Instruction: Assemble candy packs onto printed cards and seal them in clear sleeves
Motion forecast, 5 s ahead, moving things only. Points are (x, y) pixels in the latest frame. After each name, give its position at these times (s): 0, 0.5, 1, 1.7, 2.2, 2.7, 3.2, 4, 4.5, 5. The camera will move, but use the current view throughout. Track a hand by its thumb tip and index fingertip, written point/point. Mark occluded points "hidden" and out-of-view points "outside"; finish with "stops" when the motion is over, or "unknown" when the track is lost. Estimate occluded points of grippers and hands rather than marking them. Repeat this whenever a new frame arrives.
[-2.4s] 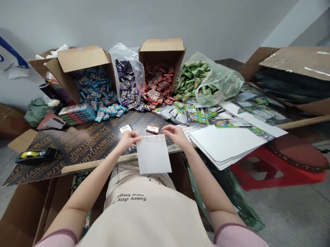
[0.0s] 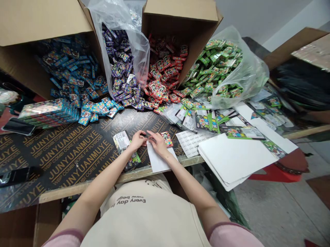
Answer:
clear sleeve with printed card: (126, 149) (126, 149) (126, 149) (126, 149) (126, 149) (128, 151) (131, 155) (130, 157) (131, 156) (110, 131)
left hand: (148, 139)/(146, 134) (152, 139)/(148, 140) (150, 140)/(148, 141) (149, 140)/(150, 142) (147, 138)/(148, 139) unknown
right hand: (151, 139)/(147, 130) (152, 140)/(147, 128) (152, 140)/(148, 130) (152, 139)/(146, 130) (153, 140)/(148, 132) (146, 133)/(151, 118) (135, 130)/(144, 113) (128, 135)/(127, 115) (129, 135)/(134, 113) (138, 129)/(142, 121)

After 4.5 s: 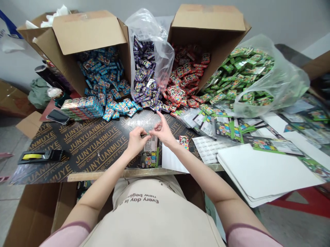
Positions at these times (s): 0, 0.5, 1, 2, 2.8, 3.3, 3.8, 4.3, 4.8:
clear sleeve with printed card: (150, 151) (135, 125) (147, 147) (144, 153) (143, 153) (100, 134) (84, 128) (85, 125) (86, 124)
left hand: (151, 136)/(148, 136) (122, 125)/(121, 126) (139, 140)/(135, 132) (142, 140)/(145, 140) (144, 141)/(141, 139) (109, 139)/(110, 129) (98, 133)/(95, 124) (104, 128)/(96, 119) (129, 142)/(128, 132)
right hand: (150, 132)/(155, 113) (158, 128)/(161, 121) (149, 138)/(153, 118) (149, 129)/(151, 129) (140, 137)/(145, 132) (152, 134)/(152, 128) (146, 148)/(145, 138) (148, 148)/(147, 137) (203, 135)/(204, 126)

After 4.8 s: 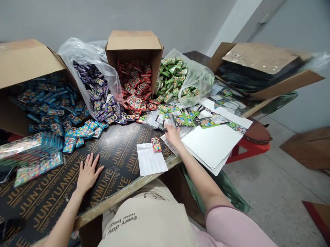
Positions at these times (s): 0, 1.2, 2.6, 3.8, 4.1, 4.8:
clear sleeve with printed card: (169, 123) (89, 182) (95, 167) (83, 186) (81, 187) (70, 176)
left hand: (102, 166)/(98, 155) (114, 174)/(119, 155) (109, 165)/(110, 159) (107, 161)/(106, 158) (106, 162)/(107, 162) (73, 168)/(73, 165)
right hand: (166, 132)/(165, 124) (113, 164)/(118, 157) (116, 157)/(118, 151) (112, 156)/(112, 154) (110, 156)/(113, 156) (90, 148)/(86, 138)

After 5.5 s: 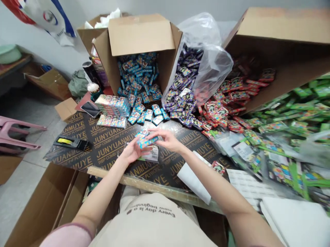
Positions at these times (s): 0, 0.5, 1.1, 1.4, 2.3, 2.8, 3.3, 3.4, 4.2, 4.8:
clear sleeve with printed card: (147, 154) (147, 154) (144, 159) (147, 160) (146, 156) (140, 158) (145, 156) (147, 157) (151, 153) (149, 150)
blue candy pack: (147, 141) (161, 151) (165, 157) (164, 157) hidden hidden hidden hidden hidden hidden
blue candy pack: (142, 135) (147, 127) stops
purple candy pack: hidden hidden hidden hidden (183, 138) (171, 153) (169, 157) (167, 159) hidden hidden
red candy pack: hidden hidden hidden hidden hidden hidden hidden hidden (213, 124) (178, 153)
left hand: (141, 138)/(148, 141) (158, 150)/(154, 140) (150, 164)/(153, 141) (152, 166)/(154, 142) (159, 163)/(159, 145) (171, 157)/(166, 159) (151, 165)/(154, 141) (151, 166)/(155, 141) (156, 160)/(161, 143) (176, 155)/(173, 154)
right hand: (157, 139)/(147, 136) (160, 159)/(162, 139) (164, 166)/(166, 145) (162, 167)/(164, 143) (185, 141)/(188, 123) (170, 165)/(175, 141) (168, 166)/(169, 147) (167, 168)/(167, 146) (209, 128)/(208, 124) (183, 150)/(179, 141)

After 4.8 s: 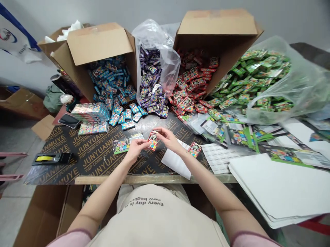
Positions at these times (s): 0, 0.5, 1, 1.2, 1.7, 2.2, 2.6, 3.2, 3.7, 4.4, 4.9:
clear sleeve with printed card: (127, 144) (127, 144) (127, 144) (130, 142) (132, 143) (136, 146) (140, 144) (132, 149) (132, 149) (137, 146) (140, 143)
green candy pack: hidden hidden hidden hidden hidden hidden (219, 113) (152, 138) (154, 144) (157, 143) (158, 141)
left hand: (151, 141)/(150, 143) (147, 140)/(152, 144) (149, 144)/(146, 142) (140, 151)/(138, 132) (138, 150)/(135, 129) (141, 151)/(142, 135) (146, 150)/(146, 130) (151, 134)/(150, 139) (150, 139)/(152, 144) (144, 153)/(140, 131) (143, 149)/(147, 139)
right hand: (155, 136)/(153, 130) (150, 151)/(156, 125) (152, 150)/(152, 131) (153, 143)/(155, 127) (149, 146)/(152, 127) (184, 124)/(188, 117) (216, 118)/(224, 111) (154, 149)/(160, 131) (154, 153)/(156, 132) (155, 152)/(156, 133) (159, 149)/(165, 130)

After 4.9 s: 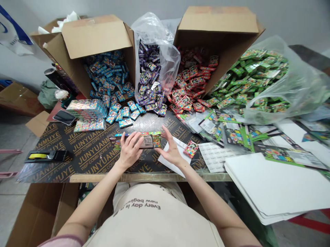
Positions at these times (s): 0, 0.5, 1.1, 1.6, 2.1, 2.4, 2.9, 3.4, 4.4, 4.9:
white sticker sheet: (175, 156) (175, 156) (175, 156) (175, 156) (175, 156) (175, 156) (178, 160) (177, 160) (177, 163) (177, 163)
clear sleeve with printed card: (137, 141) (141, 144) (152, 154) (151, 155) (153, 156) (155, 156) (155, 156) (154, 156) (152, 158) (151, 157)
left hand: (141, 147)/(144, 137) (152, 146)/(138, 127) (145, 135)/(146, 138) (148, 137)/(147, 137) (150, 139)/(150, 140) (151, 140)/(155, 141) (150, 140)/(155, 141) (151, 140)/(155, 141) (147, 140)/(151, 141) (153, 142)/(149, 140)
right hand: (156, 147)/(163, 128) (155, 138)/(157, 129) (161, 132)/(162, 127) (157, 134)/(156, 134) (157, 136)/(157, 139) (170, 138)/(167, 135) (178, 144)/(178, 144) (177, 146)/(176, 147) (150, 139)/(154, 139) (150, 138)/(154, 132)

